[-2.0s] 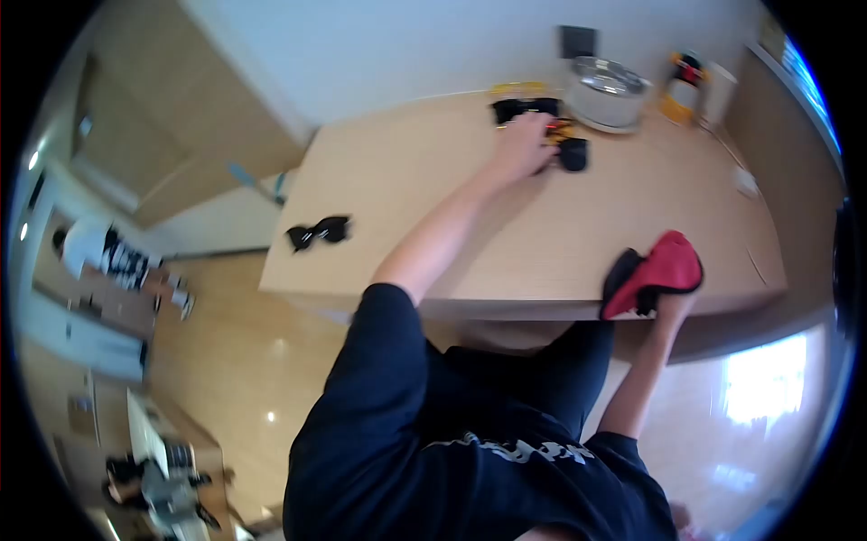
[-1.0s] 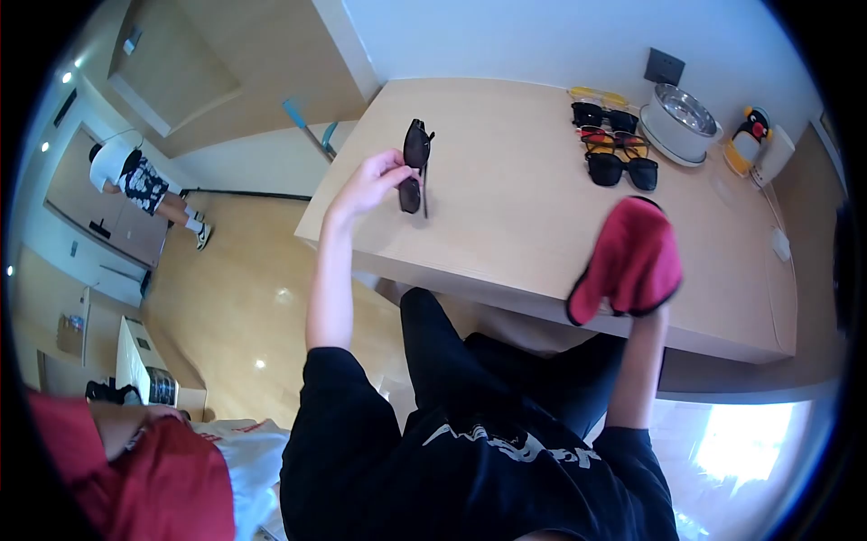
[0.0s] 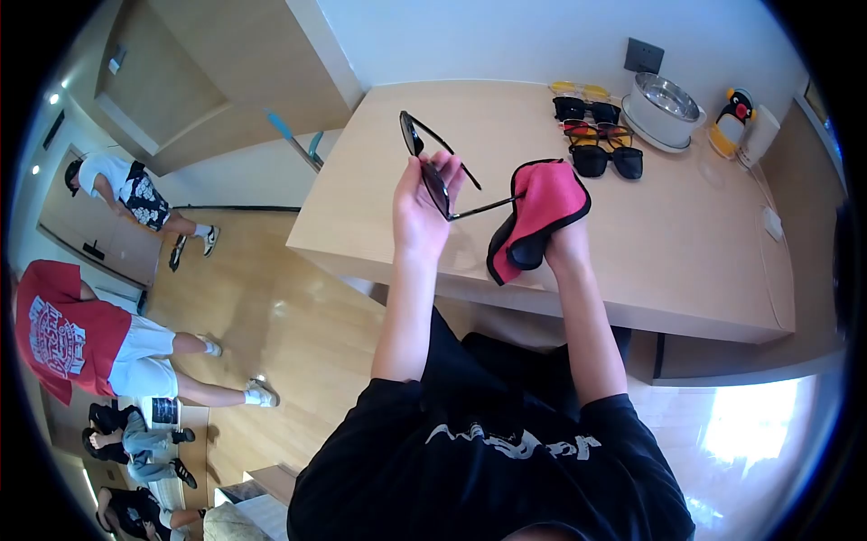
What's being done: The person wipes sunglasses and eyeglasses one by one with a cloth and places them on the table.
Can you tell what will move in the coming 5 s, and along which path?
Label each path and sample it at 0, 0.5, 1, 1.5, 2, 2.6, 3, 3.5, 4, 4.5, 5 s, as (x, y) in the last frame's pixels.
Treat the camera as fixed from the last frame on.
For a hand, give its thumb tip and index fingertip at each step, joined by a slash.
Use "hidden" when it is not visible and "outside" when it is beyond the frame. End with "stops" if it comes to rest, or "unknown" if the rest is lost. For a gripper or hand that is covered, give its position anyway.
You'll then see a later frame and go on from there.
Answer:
pink and black cleaning cloth: (539, 214) (563, 194) (553, 218) (562, 235) (569, 231) (595, 182) (548, 183) (549, 203) (546, 211) (541, 219) (552, 217)
black rounded sunglasses: (429, 165) (443, 201) (454, 232) (437, 216) (390, 159) (460, 180) (537, 130) (524, 172) (518, 174) (519, 183) (515, 195)
left hand: (414, 160)/(428, 159) (429, 191)/(443, 194) (445, 221)/(449, 240) (417, 206)/(424, 227) (374, 167)/(391, 158) (450, 182)/(470, 191) (522, 160)/(525, 163) (524, 212)/(520, 213) (520, 210)/(516, 209) (514, 217)/(517, 214) (515, 226)/(515, 225)
right hand: (547, 178)/(537, 179) (550, 180)/(551, 162) (532, 197)/(518, 186) (554, 206)/(539, 208) (551, 226)/(559, 188) (617, 152)/(602, 151) (535, 159)/(529, 146) (554, 178)/(534, 174) (554, 187)/(536, 181) (543, 202)/(541, 187) (557, 192)/(545, 184)

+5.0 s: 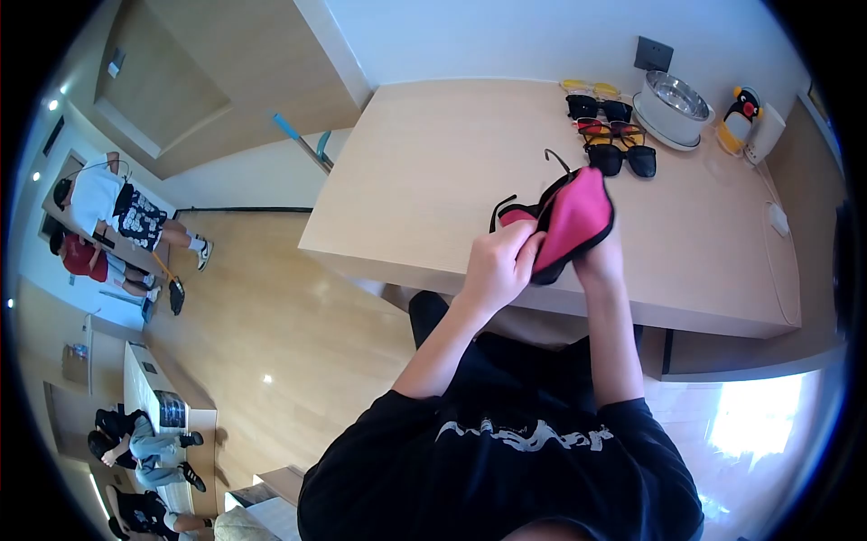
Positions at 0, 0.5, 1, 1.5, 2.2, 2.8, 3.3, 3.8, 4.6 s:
pink and black cleaning cloth: (572, 223) (562, 214) (537, 234) (551, 218) (548, 206) (567, 151) (589, 205) (552, 213) (621, 230)
black rounded sunglasses: (534, 200) (528, 195) (515, 172) (494, 170) (483, 181) (503, 200) (434, 172) (525, 171) (589, 160)
left hand: (534, 233)/(534, 232) (528, 232)/(532, 228) (507, 192)/(521, 189) (494, 176)/(507, 170) (472, 190)/(488, 193) (490, 197)/(499, 214) (421, 174)/(433, 182) (513, 169)/(526, 181) (583, 159)/(593, 170)
right hand: (578, 197)/(565, 187) (557, 197)/(552, 182) (529, 241)/(532, 211) (542, 207)/(548, 191) (545, 173)/(534, 182) (549, 156)/(545, 137) (592, 188)/(590, 170) (535, 216)/(536, 197) (619, 219)/(617, 196)

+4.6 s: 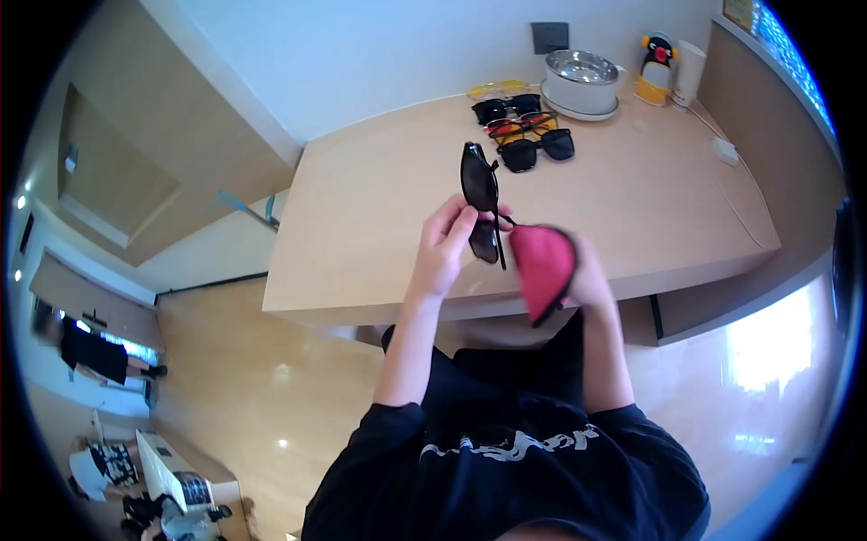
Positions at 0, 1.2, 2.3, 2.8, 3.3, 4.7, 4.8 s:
pink and black cleaning cloth: (543, 268) (632, 253) (634, 255) (633, 258) (634, 261) (514, 150) (489, 137)
black rounded sunglasses: (482, 204) (562, 158) (421, 144) (417, 100) (416, 99) (406, 106) (406, 106)
large black square sunglasses: (536, 149) (536, 149) (536, 149) (536, 149) (536, 149) (430, 136) (441, 134)
left hand: (473, 208)/(491, 214) (559, 170)/(551, 154) (416, 151)/(412, 144) (412, 106)/(408, 99) (410, 105)/(408, 92) (421, 136)/(421, 143) (429, 143)/(427, 149)
right hand: (538, 257)/(532, 228) (652, 230)/(654, 217) (652, 233)/(656, 217) (653, 237)/(659, 225) (653, 242)/(659, 227) (525, 123)/(515, 103) (484, 110)/(478, 101)

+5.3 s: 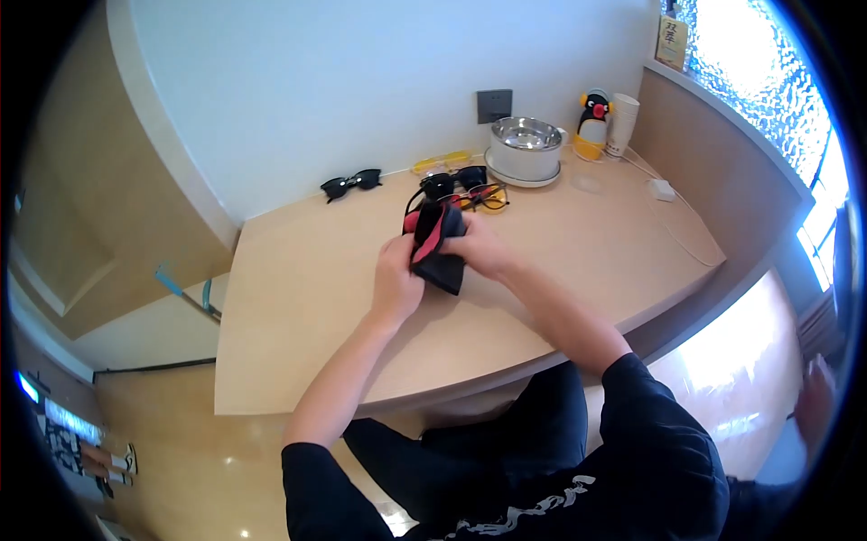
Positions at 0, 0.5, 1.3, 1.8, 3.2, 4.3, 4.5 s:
pink and black cleaning cloth: (438, 246) (453, 235) (441, 245) (459, 232) (448, 245) (442, 250) (450, 241)
left hand: (422, 254)/(422, 241) (437, 257)/(433, 255) stops
right hand: (432, 243)/(424, 227) (454, 213)/(444, 211) (435, 231)/(433, 223) (457, 213)/(450, 213) (445, 221)/(440, 218) (432, 240)/(429, 234) (447, 220)/(442, 216)

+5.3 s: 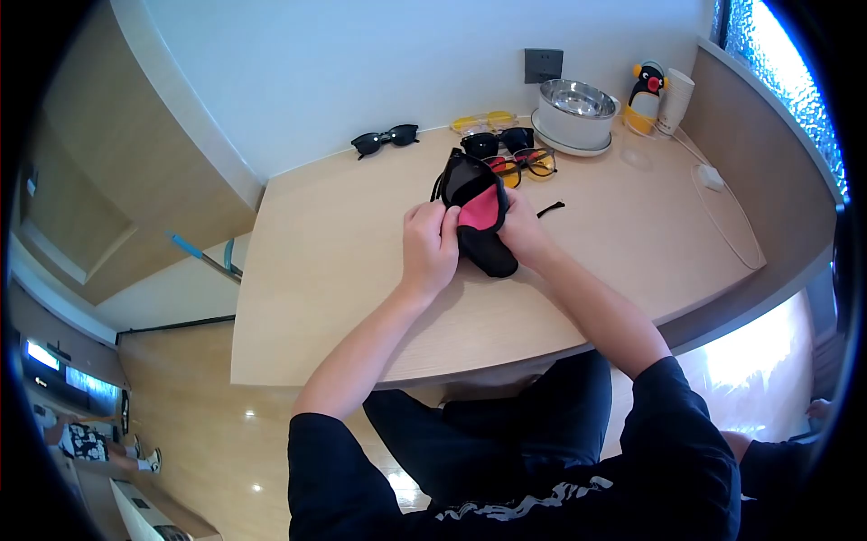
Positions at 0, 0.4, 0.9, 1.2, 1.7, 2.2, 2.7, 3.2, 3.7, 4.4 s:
pink and black cleaning cloth: (484, 227) (505, 204) (502, 208) (510, 205) (493, 221) (482, 217) (467, 243) (470, 236) (463, 242) (472, 228)
large black square sunglasses: (461, 184) (472, 188) (466, 191) (475, 188) (469, 189) (457, 175) (444, 179) (433, 175) stops
left hand: (454, 208)/(447, 227) (472, 223)/(461, 234) (471, 226)/(469, 224) (473, 228)/(471, 228) (468, 226)/(466, 227) (454, 208)/(463, 217) (434, 191)/(459, 193) (435, 190)/(459, 181) (428, 187)/(454, 183) (435, 183)/(464, 176)
right hand: (470, 210)/(467, 196) (504, 180)/(498, 172) (495, 192)/(489, 186) (506, 180)/(501, 174) (483, 202)/(478, 199) (478, 196)/(472, 194) (453, 245)/(446, 232) (460, 231)/(455, 216) (456, 238)/(446, 216) (468, 211)/(467, 196)

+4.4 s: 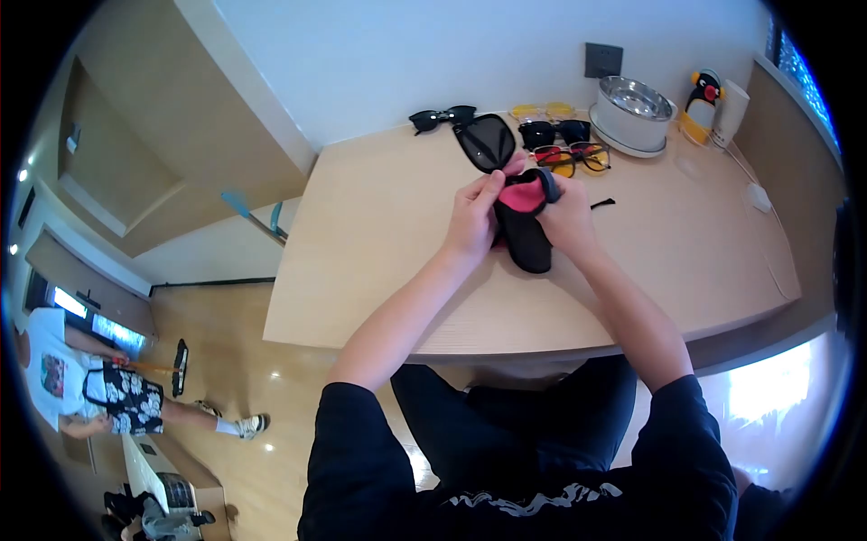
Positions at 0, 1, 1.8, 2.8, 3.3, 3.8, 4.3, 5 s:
pink and black cleaning cloth: (524, 216) (524, 225) (522, 228) (562, 190) (534, 206) (520, 215) (556, 189) (550, 213)
large black square sunglasses: (492, 154) (498, 161) (488, 166) (489, 174) (456, 167) (465, 167) (476, 191) (507, 198)
left hand: (494, 169)/(521, 165) (500, 177)/(518, 178) (472, 167)/(490, 176) (474, 170)/(492, 182) (442, 158)/(453, 168) (452, 162)/(460, 173) (451, 171)/(457, 195) (496, 191)/(497, 214)
right hand: (522, 199)/(523, 185) (522, 214)/(521, 196) (518, 204)/(512, 204) (568, 159)/(571, 155) (535, 192)/(537, 176) (521, 192)/(515, 184) (598, 143)/(560, 144) (562, 159)/(542, 179)

